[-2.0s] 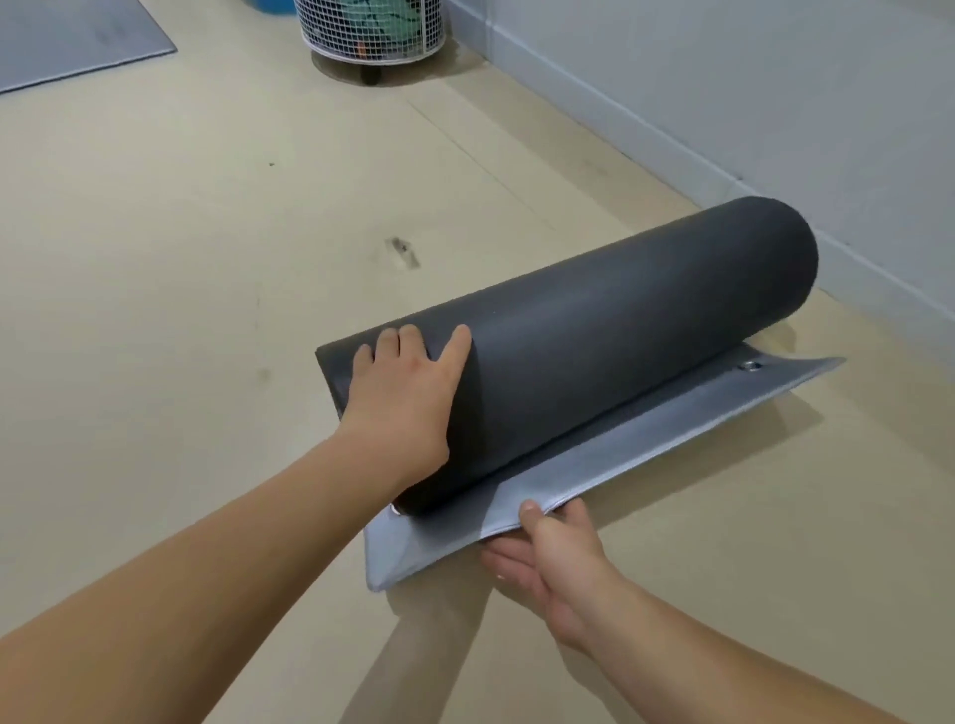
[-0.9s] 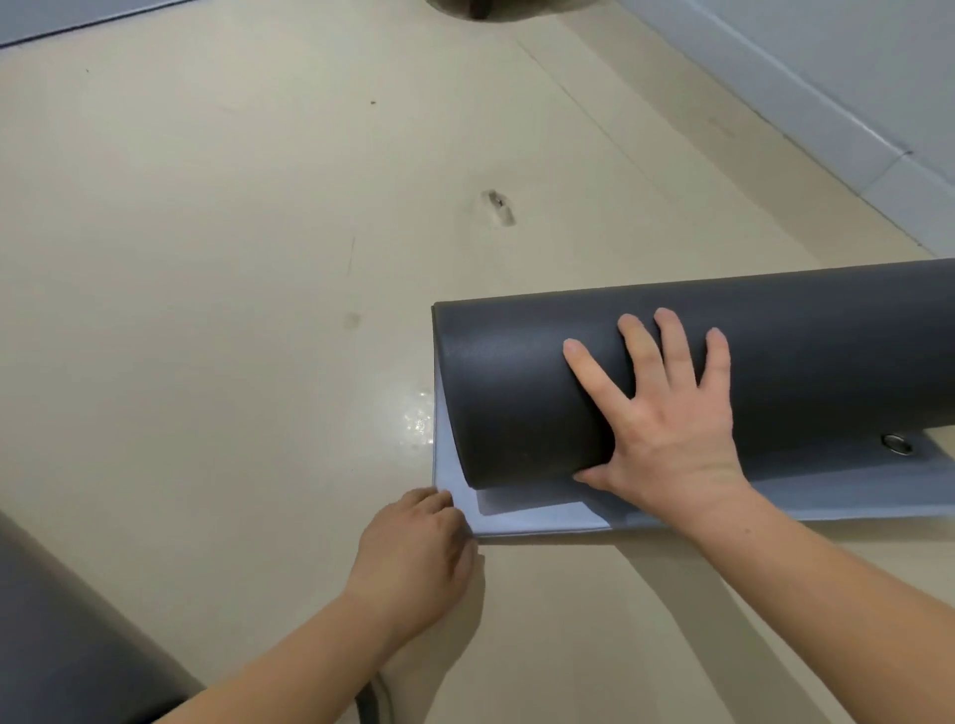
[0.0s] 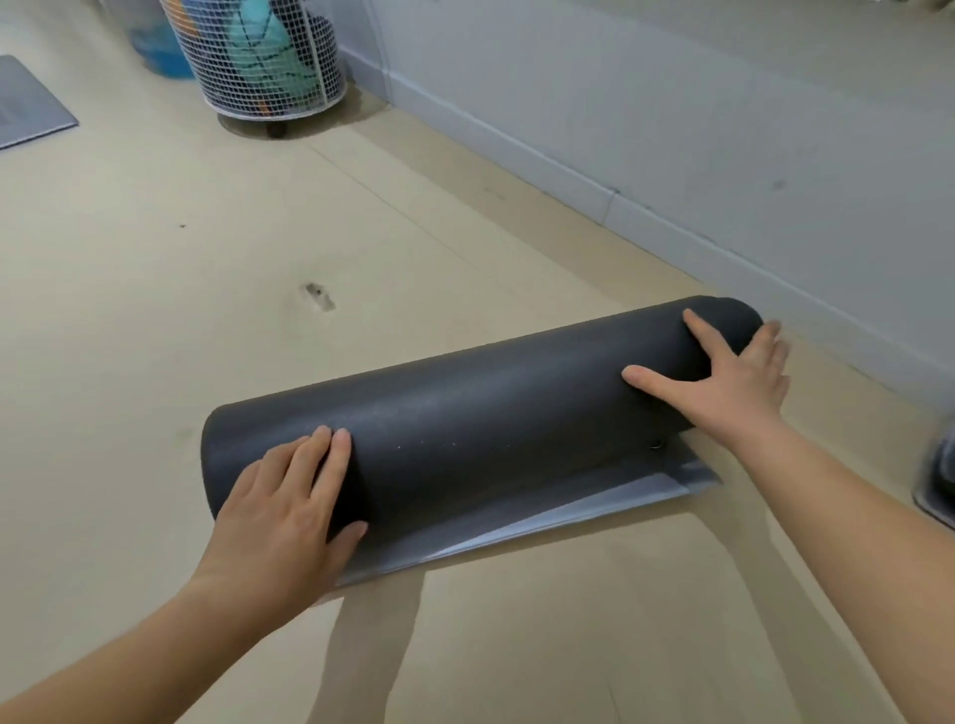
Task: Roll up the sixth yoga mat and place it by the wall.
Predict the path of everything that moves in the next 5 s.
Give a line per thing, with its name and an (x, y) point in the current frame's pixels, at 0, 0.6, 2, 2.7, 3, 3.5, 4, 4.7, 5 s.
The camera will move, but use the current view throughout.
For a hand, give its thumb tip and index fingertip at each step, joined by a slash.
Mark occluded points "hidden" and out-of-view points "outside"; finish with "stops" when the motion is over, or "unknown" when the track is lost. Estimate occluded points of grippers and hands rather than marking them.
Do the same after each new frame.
dark gray rolled yoga mat: (485, 425) (495, 416) (418, 391) (342, 454) (313, 442) (560, 482) outside outside outside
left hand: (348, 540)/(325, 446) (374, 477)/(396, 345) (499, 430)/(499, 335) (270, 398)/(217, 341) (225, 409)/(148, 368) (422, 450)/(372, 384) (651, 520)/(613, 430) outside outside
right hand: (621, 370)/(687, 309) (661, 421)/(746, 377) (607, 482)/(662, 444) (450, 519)/(422, 374) (367, 509)/(402, 392) (543, 525)/(583, 414) (806, 634)/(829, 494) outside outside

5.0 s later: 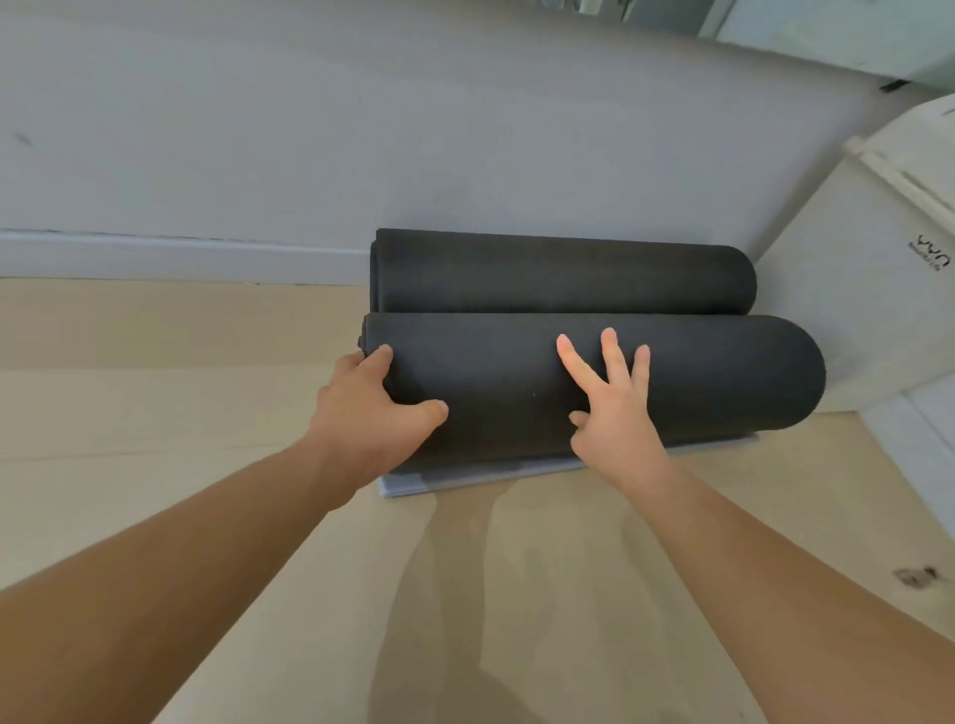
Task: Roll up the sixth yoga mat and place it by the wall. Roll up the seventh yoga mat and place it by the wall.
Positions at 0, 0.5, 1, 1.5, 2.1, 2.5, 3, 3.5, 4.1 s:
dark gray rolled yoga mat: (594, 388) (594, 390) (617, 386) (471, 443) hidden hidden hidden hidden hidden
left hand: (447, 404)/(403, 362) (418, 438)/(380, 373) (413, 440)/(401, 367) outside unknown
right hand: (590, 423)/(560, 336) (464, 454)/(487, 345) (489, 436)/(518, 334) (49, 563)/(87, 519) unknown

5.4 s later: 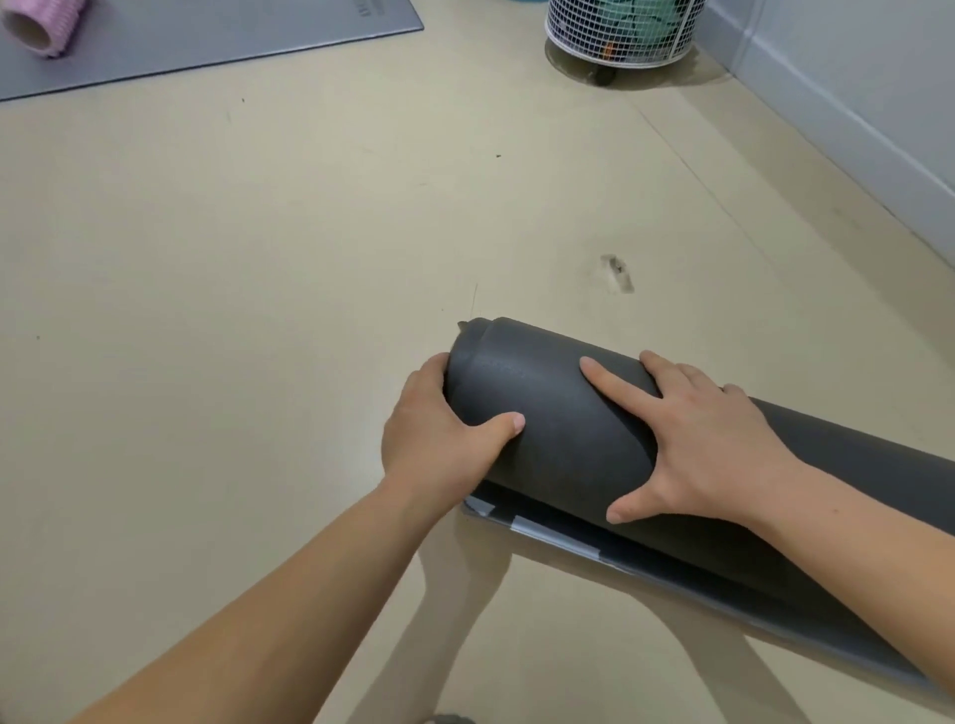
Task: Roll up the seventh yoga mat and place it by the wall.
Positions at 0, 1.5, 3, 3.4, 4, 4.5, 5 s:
dark gray rolled yoga mat: (716, 478) (867, 569) outside outside outside outside outside
left hand: (515, 411)/(463, 354) (848, 606)/(826, 471) (614, 569)/(595, 416) (916, 531)/outside outside outside outside
right hand: (595, 518)/(584, 346) (915, 643)/(925, 492) (868, 682)/(855, 470) outside outside outside outside

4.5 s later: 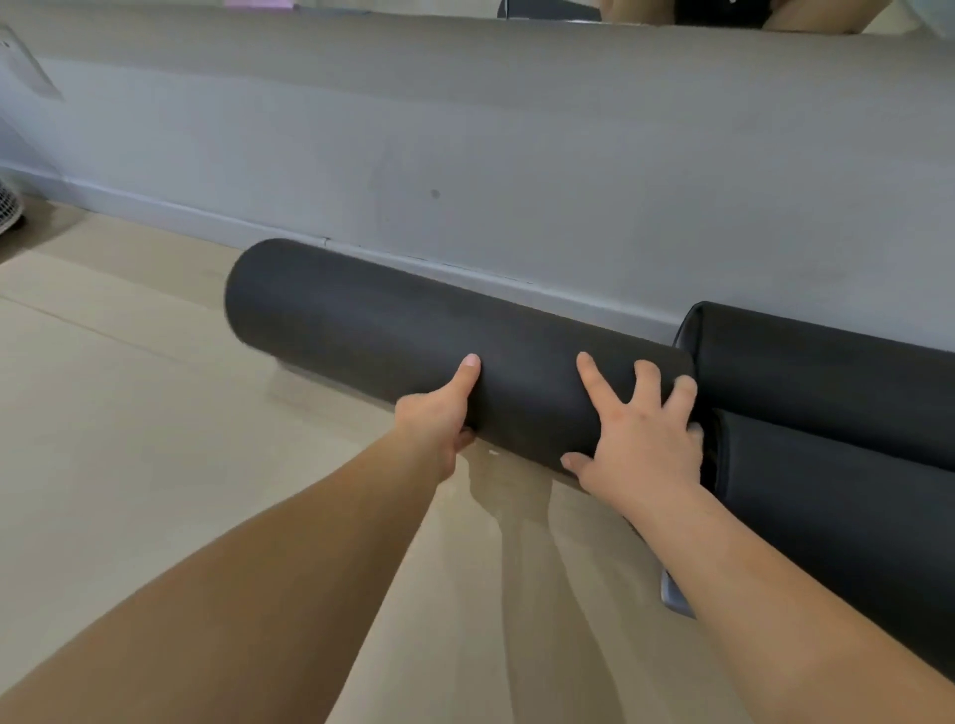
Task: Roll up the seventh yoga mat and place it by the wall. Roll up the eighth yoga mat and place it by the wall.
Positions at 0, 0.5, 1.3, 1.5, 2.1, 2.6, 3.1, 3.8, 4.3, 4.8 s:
dark gray rolled yoga mat: (463, 358) (473, 337) (478, 328) (240, 315) stops
left hand: (482, 356)/(451, 395) (494, 330)/(482, 361) (393, 433)/(379, 441) (257, 498)/(238, 490) outside unknown
right hand: (557, 450)/(590, 341) (586, 414)/(583, 313) (586, 416)/(587, 311) (397, 480)/(395, 393) outside unknown

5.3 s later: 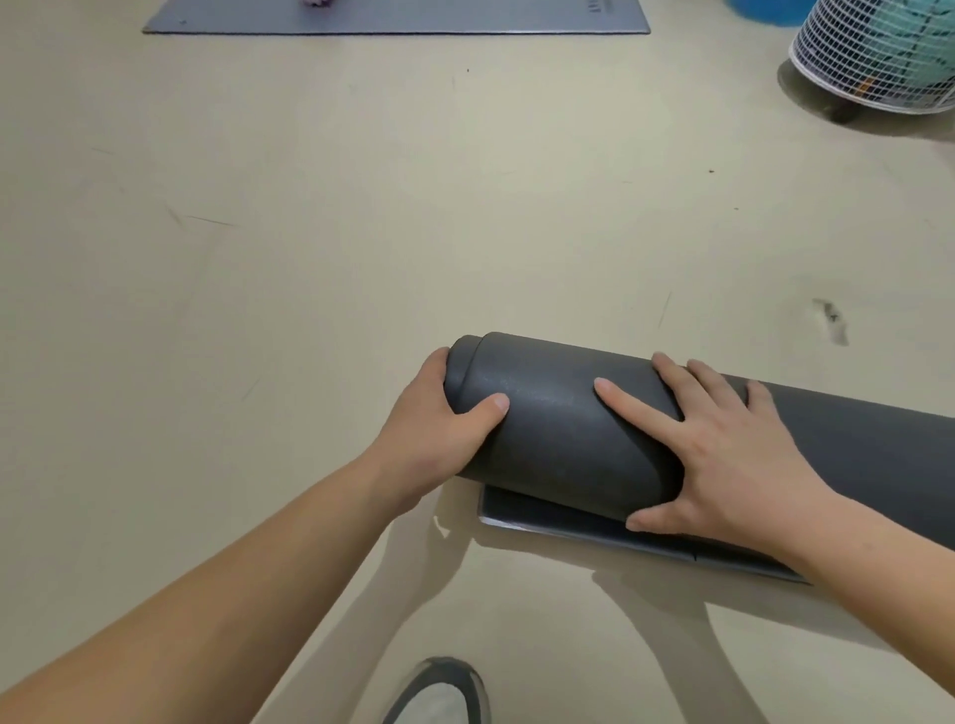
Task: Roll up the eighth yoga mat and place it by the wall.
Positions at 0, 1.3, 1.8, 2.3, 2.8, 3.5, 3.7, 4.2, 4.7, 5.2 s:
dark gray rolled yoga mat: (731, 455) (898, 484) (945, 509) outside outside outside outside outside outside outside
left hand: (497, 389)/(477, 354) (570, 556)/(597, 496) (635, 401)/(614, 398) (704, 450)/(650, 396) (718, 538)/(749, 426) outside outside outside outside outside
right hand: (615, 523)/(606, 371) (707, 509)/(649, 436) (680, 528)/(624, 436) (887, 592)/(919, 408) (942, 633)/(918, 426) outside outside outside outside outside

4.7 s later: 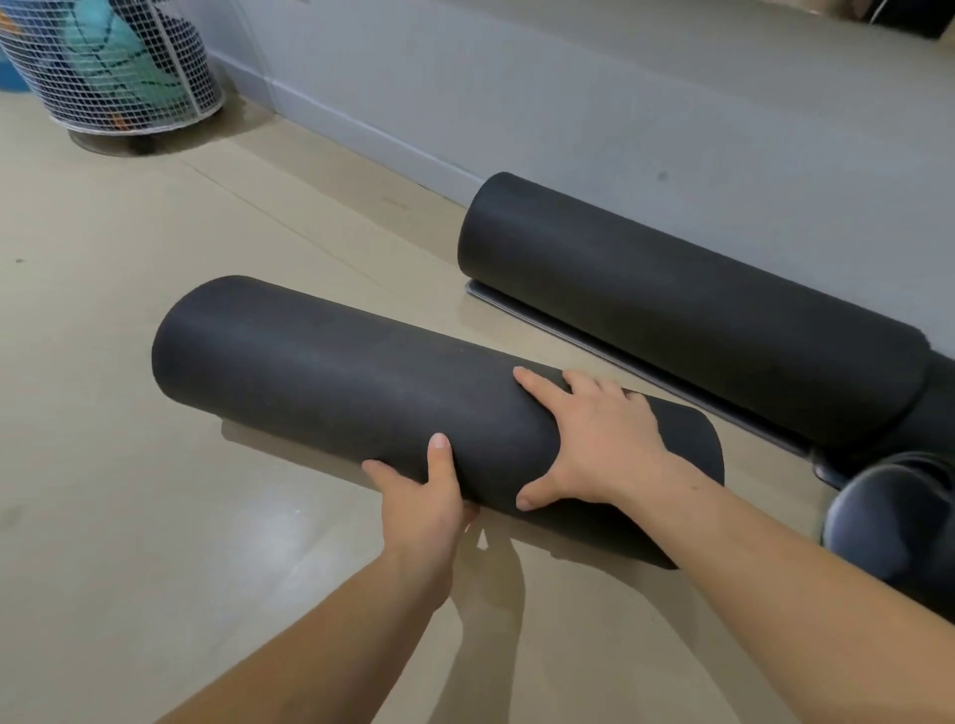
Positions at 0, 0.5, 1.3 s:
dark gray rolled yoga mat: (440, 406) (572, 378) (636, 389)
left hand: (433, 433)/(379, 440) (580, 408)/(538, 418) (613, 440)/(566, 425)
right hand: (508, 497)/(515, 358) (652, 488)/(674, 363) (678, 466)/(720, 361)

